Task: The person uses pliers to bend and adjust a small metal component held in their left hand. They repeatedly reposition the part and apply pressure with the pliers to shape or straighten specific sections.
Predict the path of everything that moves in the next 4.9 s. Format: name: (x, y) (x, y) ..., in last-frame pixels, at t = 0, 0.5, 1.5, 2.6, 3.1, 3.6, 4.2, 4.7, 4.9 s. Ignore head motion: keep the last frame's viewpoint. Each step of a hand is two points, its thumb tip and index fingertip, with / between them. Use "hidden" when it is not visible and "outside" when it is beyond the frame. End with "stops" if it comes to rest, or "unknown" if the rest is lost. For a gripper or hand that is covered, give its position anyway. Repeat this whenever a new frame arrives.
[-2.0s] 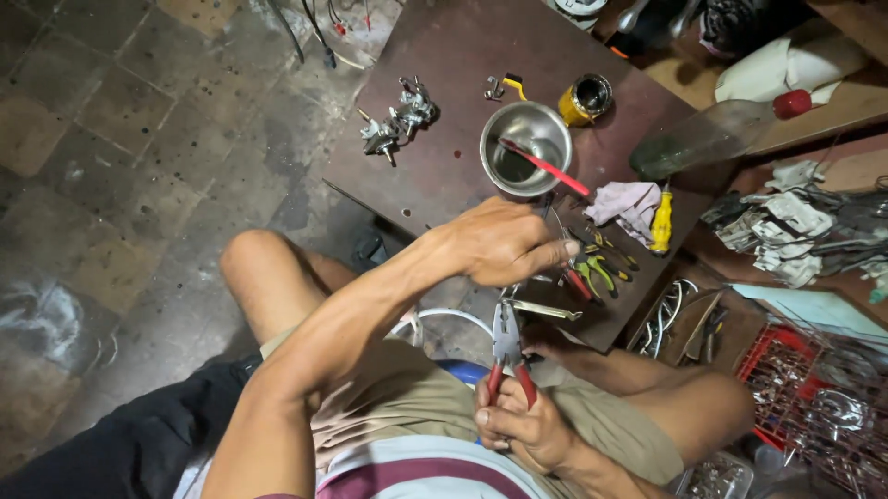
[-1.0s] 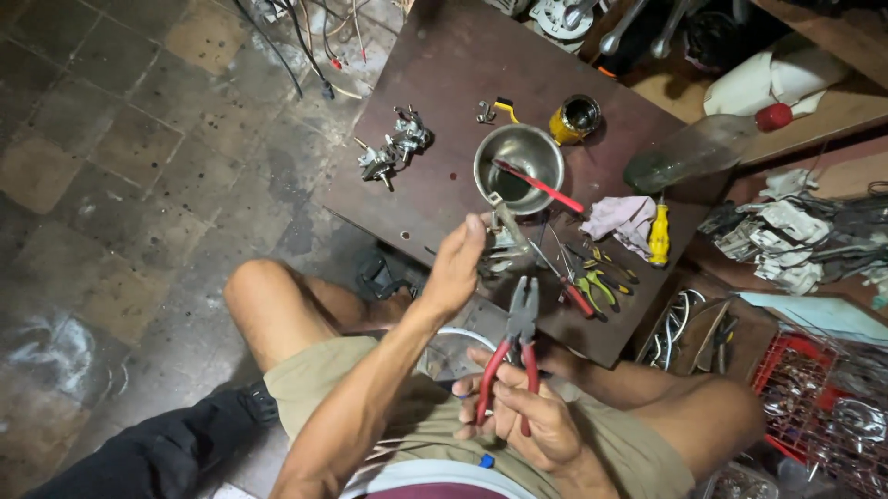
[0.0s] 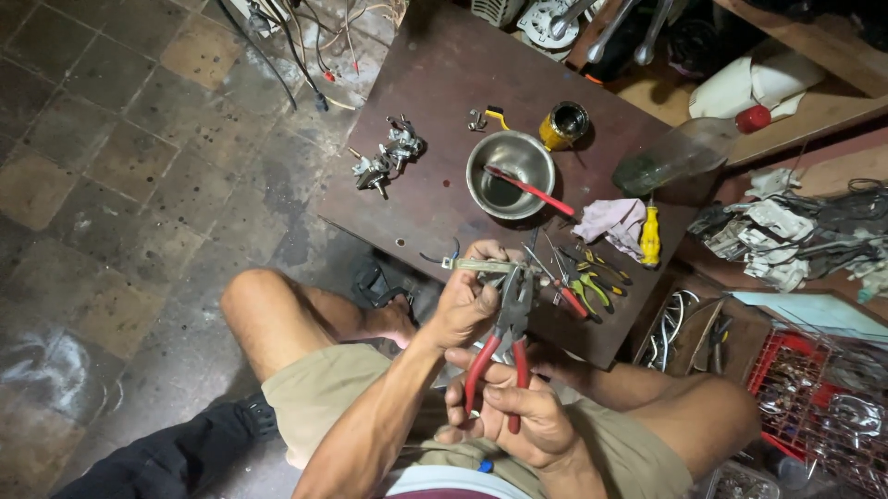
red-handled pliers: (508, 337) (504, 343) (498, 350) (503, 367) (512, 375) (518, 387) (528, 363) (543, 255) (582, 245)
metal valve assembly with lever arm: (494, 274) (488, 280) (488, 285) (491, 299) (502, 300) (507, 307) (453, 279) (465, 337) (467, 328)
left hand: (494, 293)/(503, 261) (494, 301)/(496, 264) (455, 269)/(502, 270) (454, 287)/(510, 286) (472, 296)/(520, 295) (492, 307)/(523, 309) (452, 228)/(473, 282) (523, 296)/(518, 319) (500, 309)/(502, 311)
right hand: (489, 394)/(449, 360) (488, 390)/(445, 378) (469, 384)/(461, 401) (477, 395)/(464, 417) (476, 410)/(474, 429) (484, 416)/(499, 434) (528, 385)/(507, 383) (507, 308)/(519, 268) (529, 284)/(549, 252)

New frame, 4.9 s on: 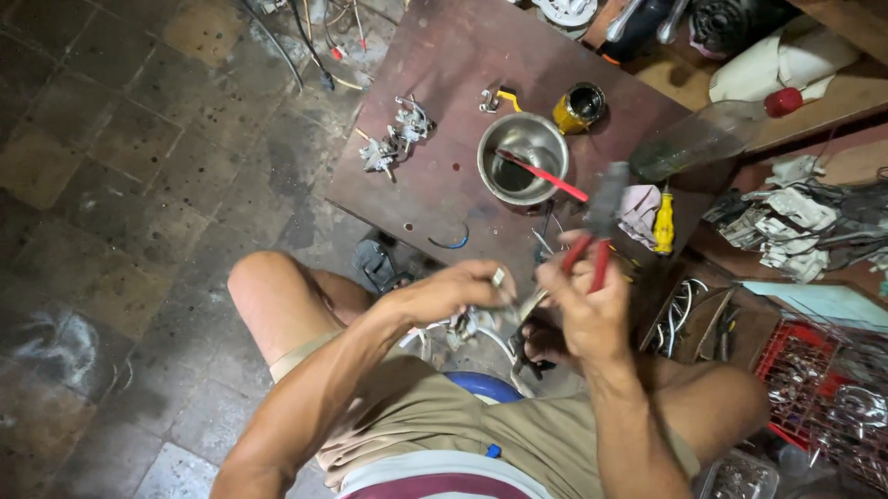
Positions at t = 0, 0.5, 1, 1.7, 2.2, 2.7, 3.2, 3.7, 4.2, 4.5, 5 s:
red-handled pliers: (598, 231) (625, 259) (528, 360) (517, 366) (511, 387) (512, 404) (508, 427) (497, 407) (508, 405) (514, 424) (507, 443)
metal valve assembly with lever arm: (479, 315) (485, 277) (485, 291) (486, 294) (478, 311) (481, 323) (471, 344) (465, 321) (478, 322) (486, 341) (479, 362)
left hand: (513, 296)/(514, 298) (493, 248)/(503, 252) (502, 245)/(509, 238) (503, 260)/(510, 240) (515, 278)/(502, 304) (540, 300)/(507, 337) (539, 337)/(547, 342) (527, 298)/(524, 301) (550, 311)/(531, 322) (570, 336)/(544, 358) (549, 382)/(582, 364)
right hand: (543, 271)/(564, 239) (609, 285)/(595, 258) (541, 402)/(498, 369) (524, 387)/(481, 411) (508, 403)/(486, 439) (502, 431)/(496, 460) (498, 465)/(517, 496) (506, 430)/(472, 447) (517, 429)/(489, 452) (503, 461)/(509, 476) (504, 486)/(517, 493)

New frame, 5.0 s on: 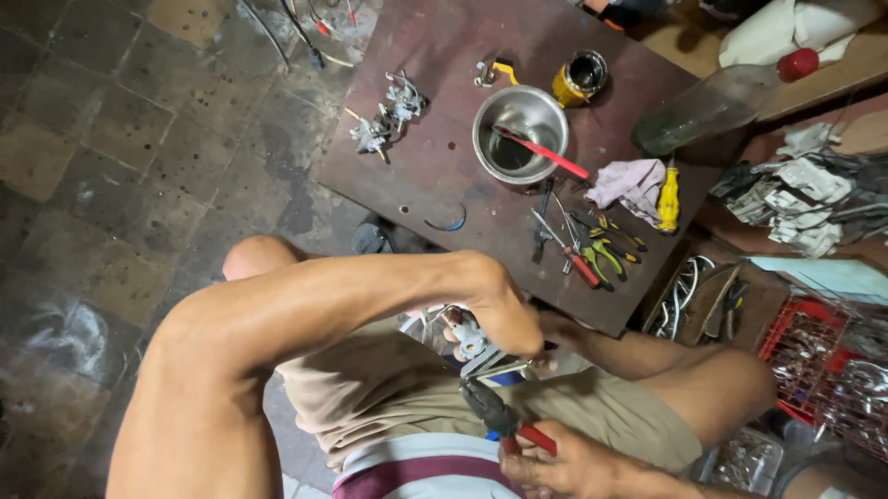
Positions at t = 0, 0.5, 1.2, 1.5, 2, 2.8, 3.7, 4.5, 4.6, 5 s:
red-handled pliers: (504, 421) (544, 375) (536, 332) (526, 338) (513, 351) (513, 348) (573, 270) (514, 339) (513, 342) (505, 344)
metal valve assembly with lever arm: (473, 342) (488, 294) (508, 249) (498, 258) (481, 278) (473, 253) (470, 265) (486, 276) stops
left hand: (544, 361)/(579, 342) (566, 273)/(563, 287) (492, 225)/(527, 234) (487, 235)/(518, 244) (479, 246)/(507, 261) (437, 214)/(493, 232) (437, 222)/(482, 243) (505, 311)/(493, 258) (505, 313)/(493, 260) (499, 317)/(489, 268)
right hand: (500, 463)/(514, 470) (557, 400)/(539, 412) (539, 370)/(483, 344) (527, 369)/(471, 354) (501, 380)/(480, 407) (507, 388)/(475, 348) (527, 299)/(546, 272) (508, 386)/(476, 344) (510, 382)/(473, 350) (502, 374)/(454, 379)

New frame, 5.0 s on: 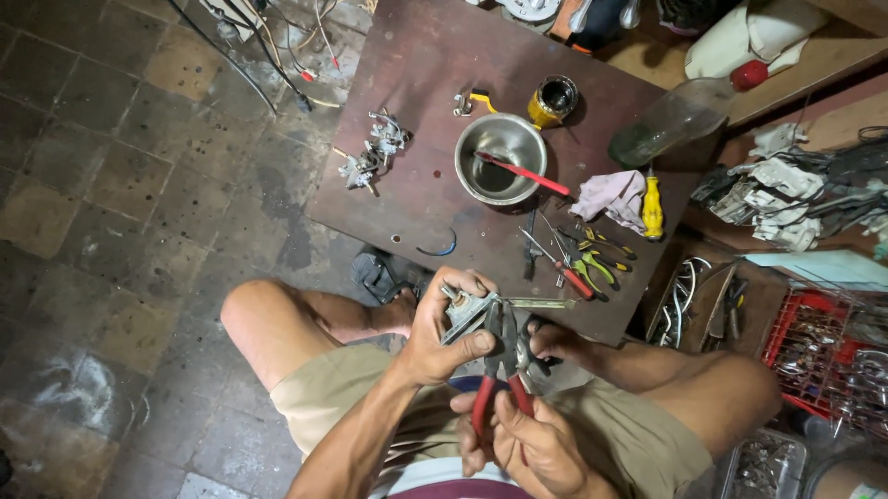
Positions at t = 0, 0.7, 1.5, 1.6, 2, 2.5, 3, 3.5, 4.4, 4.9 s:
red-handled pliers: (502, 367) (510, 398) (517, 367) (513, 367) (511, 374) (515, 390) (516, 376) (509, 363) (506, 375) (503, 354)
metal valve assembly with lever arm: (472, 309) (473, 327) (492, 300) (488, 301) (486, 308) (491, 316) (489, 313) (487, 304) (480, 310) (480, 288)
left hand: (490, 342)/(478, 294) (481, 362)/(489, 320) (472, 306)/(501, 287) (464, 304)/(500, 289) (467, 309)/(499, 294) (477, 318)/(503, 311) (488, 289)/(509, 294) (474, 287)/(500, 284) (468, 294)/(490, 298) (465, 268)/(492, 271)
right hand: (501, 398)/(456, 406) (476, 439)/(480, 440) (521, 406)/(471, 404) (515, 408)/(467, 400) (511, 413)/(462, 405) (510, 403)/(483, 443) (523, 395)/(472, 422) (515, 376)/(467, 404) (492, 405)/(479, 434) (513, 367)/(458, 394)

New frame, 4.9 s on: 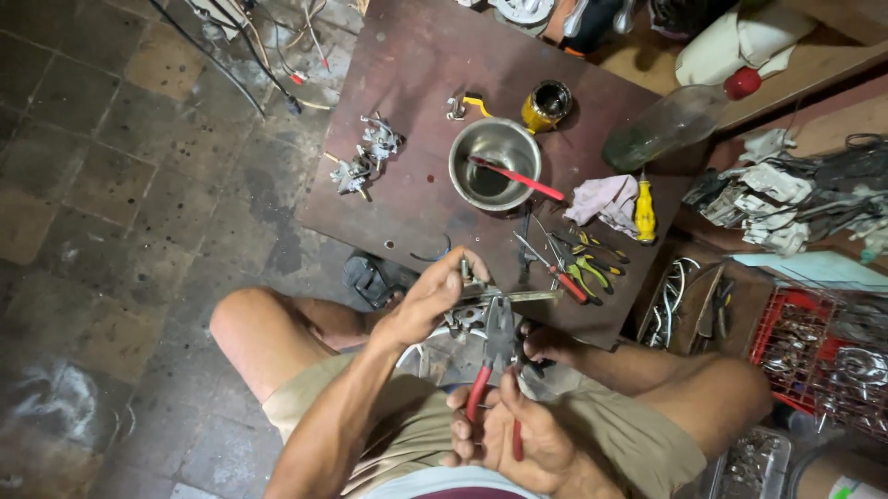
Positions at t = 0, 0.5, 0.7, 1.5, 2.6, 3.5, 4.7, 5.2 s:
red-handled pliers: (498, 363) (496, 368) (490, 386) (484, 379) (489, 354) (491, 380) (489, 348) (478, 362)
metal valve assembly with lever arm: (475, 299) (469, 308) (455, 317) (452, 310) (465, 297) (452, 317) (462, 295) (447, 306)
left hand: (460, 280)/(487, 281) (454, 281)/(483, 289) (467, 273)/(476, 302) (467, 259)/(479, 303) (452, 269)/(480, 273) (463, 275)/(477, 297) (463, 260)/(477, 271) (460, 258)/(478, 288)
right hand: (509, 377)/(453, 405) (497, 379)/(467, 422) (494, 395)/(473, 439) (483, 397)/(463, 436) (496, 366)/(443, 393) (493, 389)/(471, 433) (496, 357)/(449, 391) (479, 365)/(465, 405)

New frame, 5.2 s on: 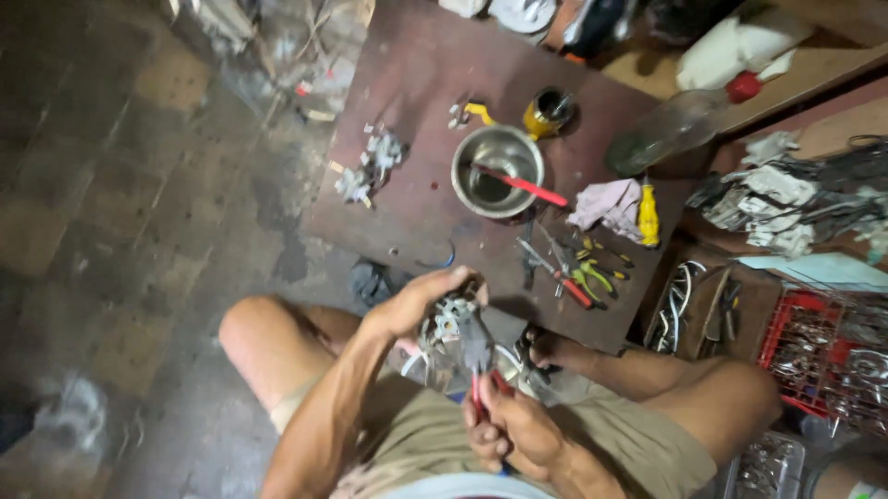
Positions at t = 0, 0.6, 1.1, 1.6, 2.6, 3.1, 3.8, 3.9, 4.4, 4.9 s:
red-handled pliers: (481, 367) (488, 341) (488, 348) (485, 365) (492, 371) (494, 383) (495, 360) stops
metal valve assembly with lever arm: (450, 312) (447, 265) (458, 296) (459, 313) (464, 318) (463, 327) (470, 311) (470, 312) (456, 309) (458, 311)
left hand: (462, 263)/(480, 293) (457, 261)/(456, 262) (448, 274)/(463, 276) (454, 298)/(469, 292) (467, 287)/(485, 297) (467, 300)/(483, 308) (472, 279)/(488, 287) (471, 281)/(487, 289) (468, 273)/(482, 287) (471, 279)/(479, 292)
right hand: (483, 370)/(469, 410) (478, 383)/(444, 367) (481, 402)/(440, 385) (479, 415)/(433, 405) (495, 390)/(444, 420) (490, 398)/(472, 443) (502, 369)/(453, 408) (500, 372)/(465, 415) (503, 372)/(462, 418) (494, 370)/(476, 421)

